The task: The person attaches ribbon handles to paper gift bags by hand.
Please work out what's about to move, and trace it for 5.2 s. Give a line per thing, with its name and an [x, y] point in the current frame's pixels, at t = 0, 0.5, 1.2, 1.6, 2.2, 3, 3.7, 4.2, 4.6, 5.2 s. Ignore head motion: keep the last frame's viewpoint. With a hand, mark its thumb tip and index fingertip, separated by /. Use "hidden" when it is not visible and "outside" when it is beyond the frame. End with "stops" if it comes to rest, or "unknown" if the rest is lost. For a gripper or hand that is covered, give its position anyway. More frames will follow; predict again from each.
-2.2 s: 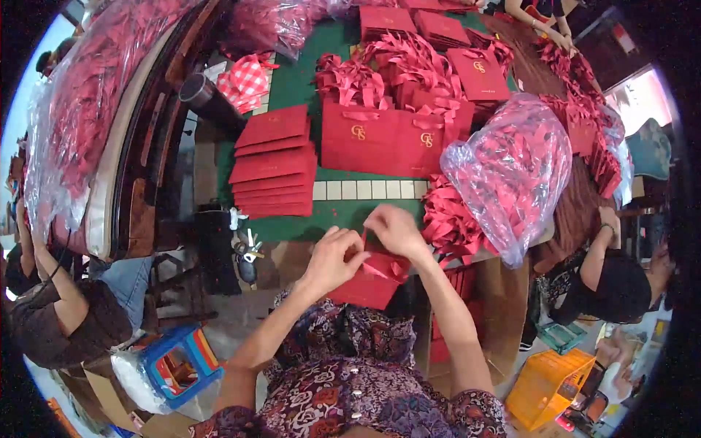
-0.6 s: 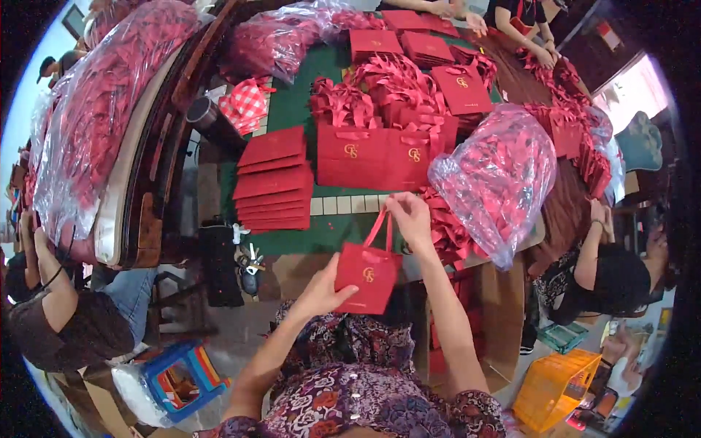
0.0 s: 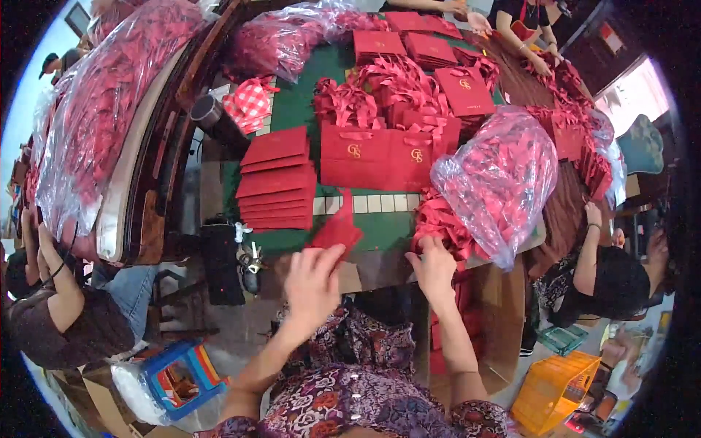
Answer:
red paper gift bag with gold logo: [336, 237] [355, 259] [355, 259] [363, 261] [364, 265] [366, 267] [362, 270] [359, 266] [357, 259] [352, 255]
red ribbon handle: [346, 201] [350, 219] stops
red ribbon handle: [427, 241] [366, 242] [367, 252] [379, 268] [376, 271] [371, 263] [378, 276] [375, 271] [374, 253] [373, 251]
left hand: [325, 265]/[331, 243] [372, 270]/[370, 254] [360, 260]/[363, 256] [363, 252]/[364, 231] [362, 257]/[368, 241] [365, 258]/[374, 248] [370, 267]/[374, 263] [369, 261]/[371, 259] [363, 245]/[359, 241] [377, 268]/[368, 251]
right hand: [413, 254]/[424, 251] [386, 252]/[384, 245] [373, 272]/[376, 260] [386, 260]/[386, 255] [378, 258]/[380, 262] [377, 255]/[385, 261] [384, 253]/[380, 248] [375, 249]/[375, 252] [395, 247]/[396, 235] [376, 230]/[377, 229]

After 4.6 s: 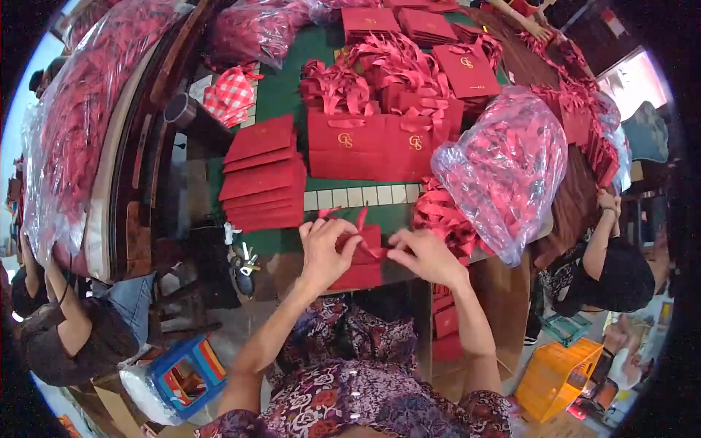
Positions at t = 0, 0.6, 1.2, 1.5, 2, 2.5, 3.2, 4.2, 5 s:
red paper gift bag with gold logo: [353, 258] [347, 253] [347, 253] [347, 253] [349, 254] [358, 264] [361, 261] [359, 279] [355, 278]
red ribbon handle: [371, 250] [369, 250] [350, 272] [355, 265] [343, 230] [347, 239] [346, 236] [363, 272] [362, 265]
left hand: [359, 241]/[354, 238] [374, 265]/[364, 247] [347, 267]/[342, 256] [343, 266]/[340, 256] [331, 237]/[321, 214] [333, 246]/[331, 235] [334, 246]/[337, 241] [350, 262]/[346, 256] [344, 237]/[336, 229]
right hand: [393, 243]/[395, 229] [372, 226]/[373, 224] [365, 266]/[363, 257] [351, 276]/[349, 266] [347, 241]/[351, 237] [347, 248]/[354, 245] [350, 251]/[356, 247] [352, 248]/[353, 248] [378, 213]/[393, 217]

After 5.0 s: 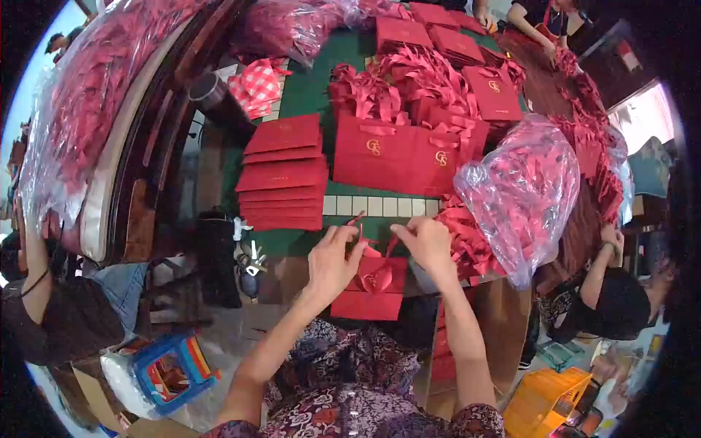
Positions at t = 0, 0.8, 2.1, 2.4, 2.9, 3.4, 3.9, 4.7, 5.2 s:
red paper gift bag with gold logo: [369, 288] [373, 283] [374, 164] [378, 161] [378, 146] [383, 153] stops
red paper gift bag with gold logo: [280, 176] [280, 176] [280, 176] [280, 176] [280, 176] [280, 176] [293, 182] [357, 276] [358, 277]
red ribbon handle: [357, 222] [357, 222] [361, 119] [371, 120] [375, 111] stops
red ribbon handle: [379, 276] [382, 274] [377, 135] [374, 138] [387, 126] stops
red ribbon handle: hidden hidden hidden hidden hidden hidden [425, 253] [405, 264] [402, 269]
left hand: [362, 245]/[355, 236] [372, 242]/[369, 233] [357, 172]/[328, 140] [373, 177]/[330, 144] [374, 181]/[360, 135] [326, 212]/[322, 181] [295, 209]/[304, 189] [357, 294]/[362, 281] [372, 264]/[365, 237]
right hand: [398, 225]/[412, 230] [378, 233]/[377, 230] [409, 193]/[424, 155] [416, 186]/[435, 153] [427, 186]/[434, 158] [427, 267]/[427, 260] [420, 265]/[423, 259] [422, 269]/[421, 262] [422, 229]/[432, 235]

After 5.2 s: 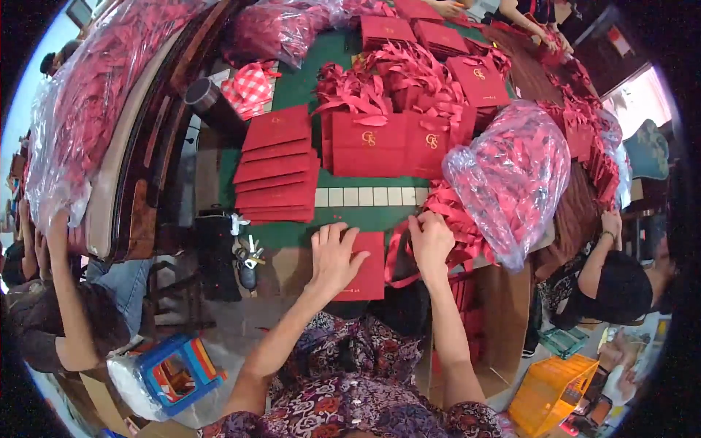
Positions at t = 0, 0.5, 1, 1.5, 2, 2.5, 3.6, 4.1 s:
red paper gift bag with gold logo: [350, 266] [354, 270] [360, 271] [363, 277] [364, 283] [356, 280] [346, 272] [347, 267]
red ribbon handle: [394, 257] [384, 261] [374, 256] [378, 264] [381, 288] [381, 291] [396, 266] [378, 274]
left hand: [365, 254]/[356, 228] [363, 255]/[353, 239] [361, 254]/[368, 245] [369, 257]/[369, 247] [376, 261]/[366, 251] [377, 273]/[376, 268] [368, 236]/[363, 230] [361, 285]/[357, 282]
right hand: [412, 218]/[422, 223] [386, 255]/[391, 249] [375, 254]/[381, 249] [378, 249]/[383, 246] [383, 248]/[386, 244] [382, 261]/[379, 259] [390, 263]/[393, 270] [393, 247]/[401, 247]

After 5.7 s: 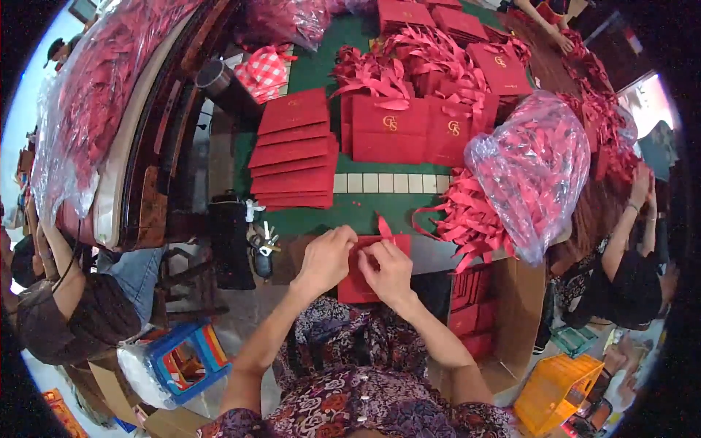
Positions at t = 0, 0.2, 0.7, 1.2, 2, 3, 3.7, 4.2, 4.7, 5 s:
red paper gift bag with gold logo: [372, 268] [375, 270] [384, 262] [384, 269] [380, 270] [380, 278] [379, 274] [376, 258] [334, 233] [361, 258]
red ribbon handle: [378, 241] [378, 241] [382, 240] [389, 267] [387, 258] [388, 265] [385, 273] [411, 205] [364, 201] [372, 206]
left hand: [348, 245]/[349, 238] [349, 246]/[350, 239] [362, 248]/[355, 239] [368, 252]/[366, 246] [366, 228]/[359, 222] [374, 232]/[367, 223] [380, 236]/[378, 231] [361, 275]/[350, 233] [330, 256]/[319, 230] [379, 295]/[392, 264]
right hand: [361, 255]/[367, 254] [363, 254]/[370, 254] [367, 257]/[370, 246] [380, 235]/[381, 233] [387, 214]/[398, 212] [386, 220]/[387, 217] [387, 231]/[384, 227] [412, 181]/[408, 184] [429, 238]/[440, 228] [422, 239]/[431, 237]

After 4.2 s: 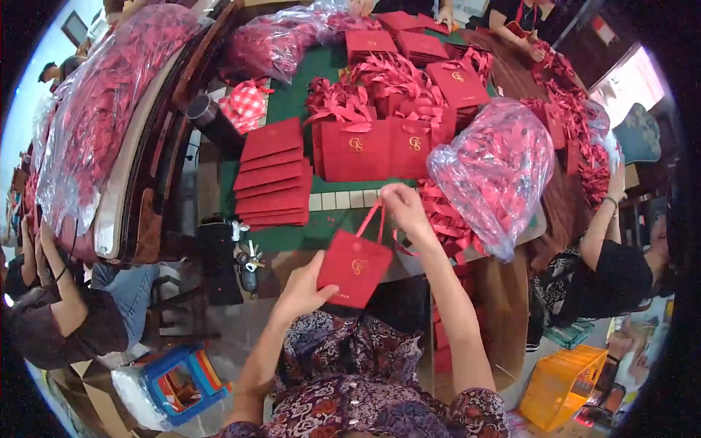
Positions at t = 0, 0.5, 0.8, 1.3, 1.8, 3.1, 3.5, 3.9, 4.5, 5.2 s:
red paper gift bag with gold logo: [354, 269] [311, 246] [340, 270] [349, 280] stops
red ribbon handle: [376, 214] [327, 208] [337, 215] [337, 224] stops
red ribbon handle: hidden [404, 236] [395, 233] [386, 240] [389, 251] [369, 266] [366, 263] [366, 270] [369, 276] [374, 260]
left hand: [340, 286]/[328, 247] [308, 267]/[297, 243] [360, 304]/[368, 272] [364, 263]/[364, 254] [361, 264]/[361, 257] [351, 268]/[355, 256] [354, 265]/[359, 256] [362, 263]/[355, 254] [361, 273]/[364, 270] [364, 265]/[362, 260]
right hand: [381, 195]/[378, 199] [402, 247]/[411, 237] [395, 248]/[404, 246] [379, 242]/[379, 245] [373, 265]/[376, 258] [364, 266]/[371, 265] [364, 265]/[369, 261] [372, 251]/[373, 247] [369, 260]/[365, 256] [371, 242]/[373, 240]

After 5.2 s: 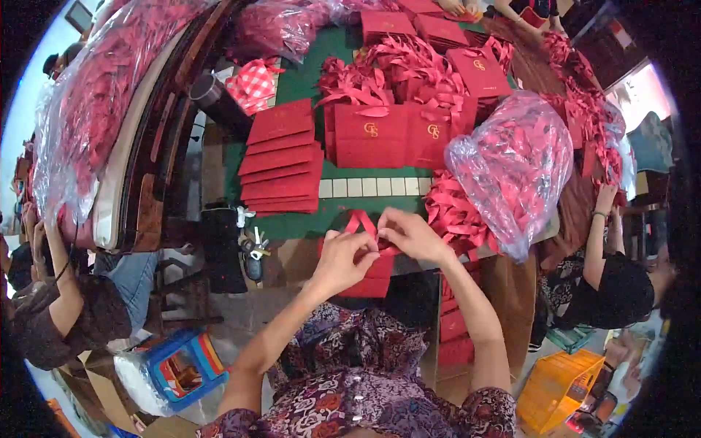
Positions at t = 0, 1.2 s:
red paper gift bag with gold logo: [359, 268] [366, 245]
left hand: [375, 256]/[373, 250] [373, 276]/[380, 277]
right hand: [383, 232]/[385, 229] [394, 212]/[395, 206]

